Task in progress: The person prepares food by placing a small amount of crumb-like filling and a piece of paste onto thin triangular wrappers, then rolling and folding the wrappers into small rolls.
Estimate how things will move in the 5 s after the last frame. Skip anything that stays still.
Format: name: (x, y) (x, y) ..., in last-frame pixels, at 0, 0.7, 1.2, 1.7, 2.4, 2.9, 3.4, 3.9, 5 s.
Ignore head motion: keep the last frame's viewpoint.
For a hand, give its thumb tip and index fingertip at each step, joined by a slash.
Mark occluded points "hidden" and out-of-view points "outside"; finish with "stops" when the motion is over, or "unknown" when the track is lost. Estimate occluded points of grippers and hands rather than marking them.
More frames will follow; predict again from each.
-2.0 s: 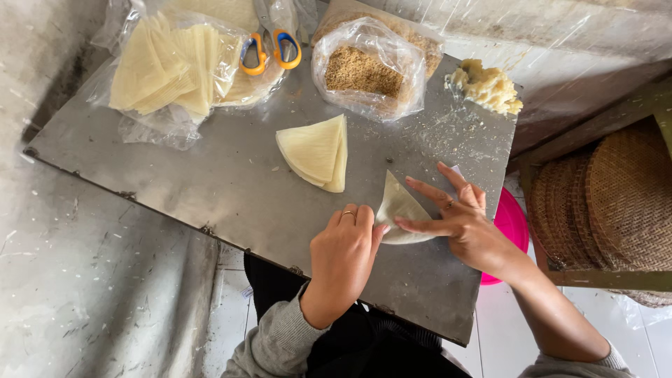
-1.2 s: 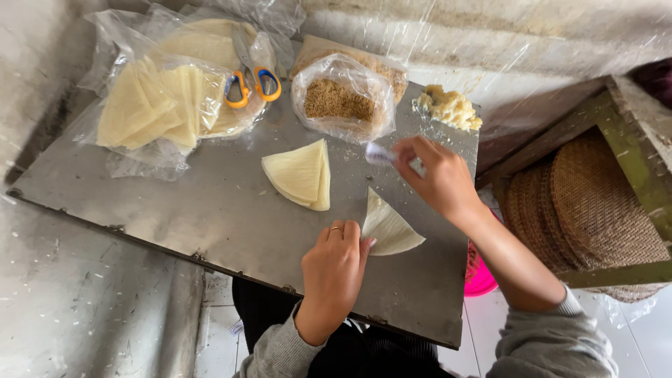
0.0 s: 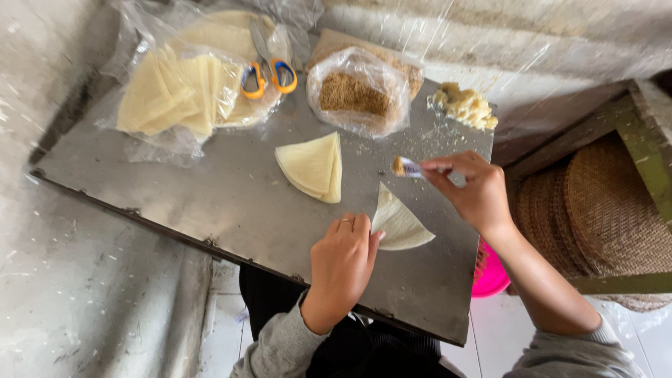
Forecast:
small white paper scoop: (410, 168) (410, 205) (411, 176) stops
thin triangular pastry wrapper: (398, 223) (401, 223) (401, 221) (400, 222) (406, 229) (402, 228) (397, 228) (396, 225) (390, 210)
left hand: (381, 231)/(364, 235) (383, 238)/(372, 228) (389, 253)/(384, 234) (390, 255)/(392, 239) (394, 238)/(390, 215) (393, 245)/(384, 218) (393, 258)/(391, 231) (394, 257)/(391, 236) (390, 223)/(376, 220)
right hand: (429, 175)/(426, 163) (435, 213)/(425, 198) (423, 237)/(436, 226) (418, 233)/(423, 219) (427, 235)/(438, 214) (427, 239)/(440, 218) (410, 247)/(414, 224) (412, 246)/(412, 223) (397, 217)/(397, 207)

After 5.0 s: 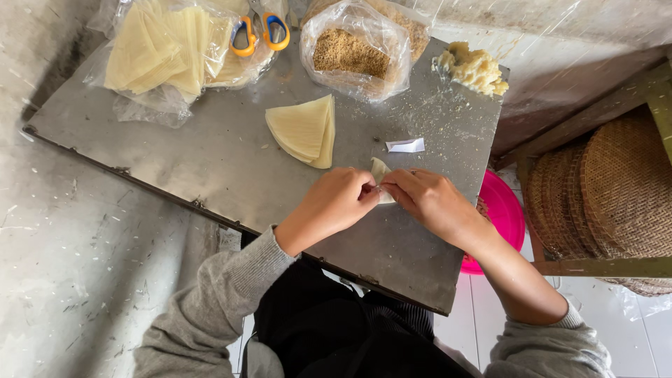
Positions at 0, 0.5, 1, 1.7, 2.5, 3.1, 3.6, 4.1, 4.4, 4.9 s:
thin triangular pastry wrapper: (381, 184) (379, 188) (381, 184) (380, 184) (382, 196) (379, 204) (372, 184) (377, 179) (385, 198) (375, 186)
left hand: (381, 197)/(368, 194) (369, 193)/(363, 186) (370, 201)/(364, 200) (374, 197)/(370, 195) (375, 199)/(372, 194) (372, 210)/(365, 200) (360, 191)/(346, 163) (348, 190)/(337, 159) (361, 200)/(355, 163) (366, 191)/(361, 181)
right hand: (388, 190)/(388, 180) (386, 193)/(389, 184) (399, 198)/(393, 191) (392, 196)/(388, 185) (391, 204)/(390, 195) (393, 209)/(387, 199) (390, 183)/(368, 151) (386, 188)/(375, 152) (398, 203)/(399, 178) (467, 99)/(444, 76)

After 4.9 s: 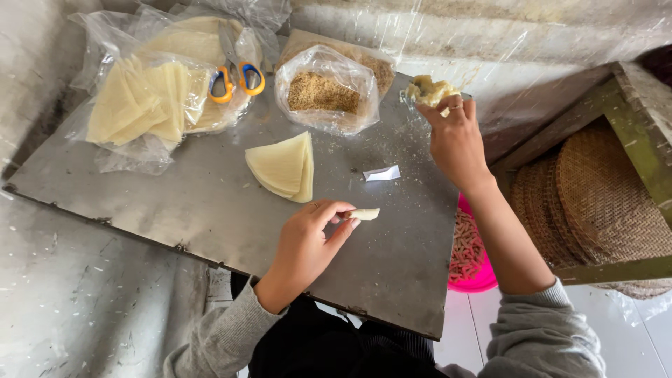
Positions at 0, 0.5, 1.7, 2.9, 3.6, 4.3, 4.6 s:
thin triangular pastry wrapper: hidden hidden hidden (339, 168) (364, 211) (367, 221) (369, 220)
left hand: (355, 220)/(350, 211) (352, 218)/(346, 209) (355, 222)/(349, 213) (350, 202)/(348, 198) (351, 213)/(338, 207) (348, 219)/(337, 208) (348, 221)/(338, 208)
right hand: (442, 124)/(419, 105) (437, 111)/(409, 106) (386, 234)/(389, 209) (462, 113)/(444, 92) (454, 125)/(432, 118) (392, 198)/(365, 188) (400, 202)/(373, 183)

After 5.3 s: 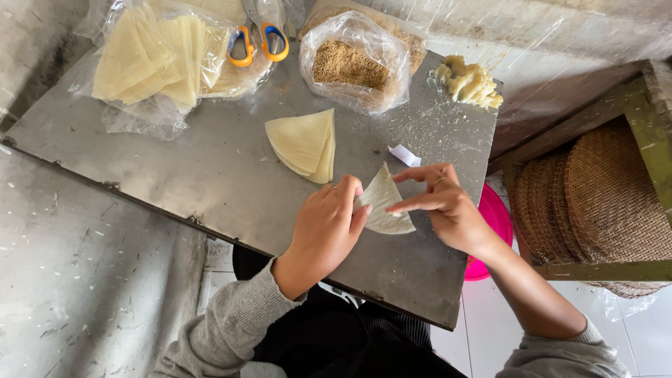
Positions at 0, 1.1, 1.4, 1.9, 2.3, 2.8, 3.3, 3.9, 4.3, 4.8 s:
small white paper scoop: (405, 155) (359, 77) (369, 76) (383, 98) (390, 203) (403, 193) (429, 166) stops
thin triangular pastry wrapper: (385, 204) (383, 208) (384, 208) (384, 211) (384, 211) (385, 212) (388, 210) (385, 197) (378, 193) (378, 190)
left hand: (367, 206)/(357, 194) (364, 211)/(358, 194) (365, 210)/(358, 195) (363, 210)/(355, 195) (359, 208)/(354, 192) (362, 217)/(358, 196) (363, 232)/(367, 223) (368, 208)/(363, 205) (366, 193)/(361, 188) (362, 209)/(362, 204)
right hand: (432, 213)/(392, 211) (370, 78)/(369, 37) (382, 78)/(394, 38) (400, 104)/(426, 63) (408, 204)/(408, 175) (441, 201)/(413, 177) (414, 222)/(429, 187) (389, 227)/(408, 171) (384, 200)/(388, 158) (388, 220)/(385, 188)

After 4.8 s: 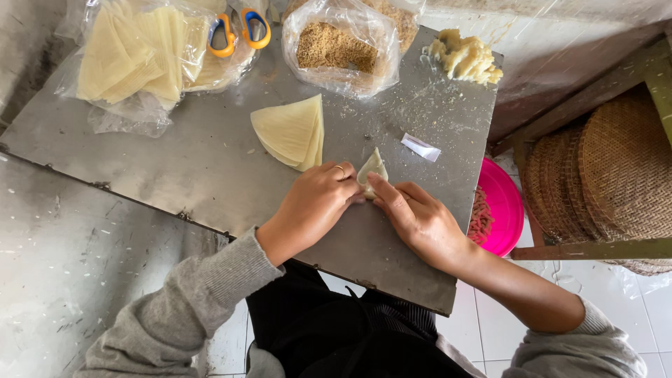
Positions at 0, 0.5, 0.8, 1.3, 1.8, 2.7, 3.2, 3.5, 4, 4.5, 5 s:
thin triangular pastry wrapper: (371, 177) (370, 180) (370, 181) (370, 175) (369, 179) (367, 169) (365, 166) (354, 153) (361, 150) (391, 148) (520, 187)
left hand: (356, 198)/(355, 193) (365, 188)/(352, 182) (361, 202)/(356, 196) (362, 178)/(351, 176) (360, 191)/(358, 189) (361, 183)/(353, 178) (358, 159)/(345, 146) (312, 114)/(291, 93) (302, 167)/(295, 160) (293, 165)/(289, 161) (284, 154)/(279, 152)
right hand: (382, 208)/(375, 176) (379, 192)/(388, 133) (383, 199)/(382, 156) (378, 182)/(377, 137) (387, 197)/(371, 161) (382, 180)/(374, 145) (385, 171)/(369, 142) (397, 176)/(354, 137) (376, 158)/(364, 115) (411, 154)/(427, 117) (550, 148)/(561, 119)

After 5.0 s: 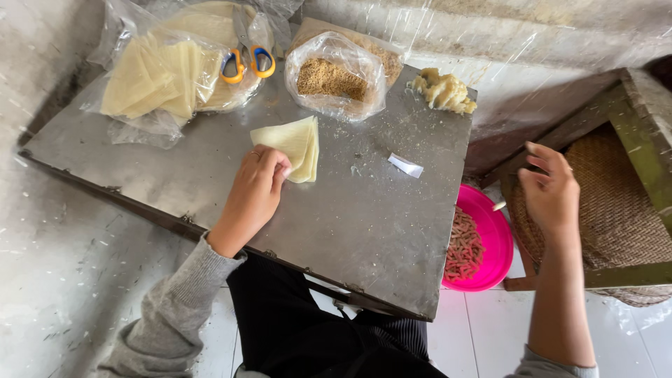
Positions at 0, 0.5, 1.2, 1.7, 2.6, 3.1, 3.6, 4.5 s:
few layered triangular pastry wrappers: (288, 145) (333, 204) (351, 227) (344, 231) stops
left hand: (285, 167)/(281, 165) (361, 254)/(355, 230) (340, 236)/(316, 234) (343, 243)/(313, 243) (335, 234)/(313, 244) (327, 228)/(314, 241) stops
right hand: (524, 171)/(532, 145) (392, 184)/(377, 169) (388, 208)/(357, 192) (369, 220)/(338, 189) (377, 208)/(337, 191) (374, 204)/(329, 198) (386, 199)/(335, 192) (382, 227)/(342, 211)

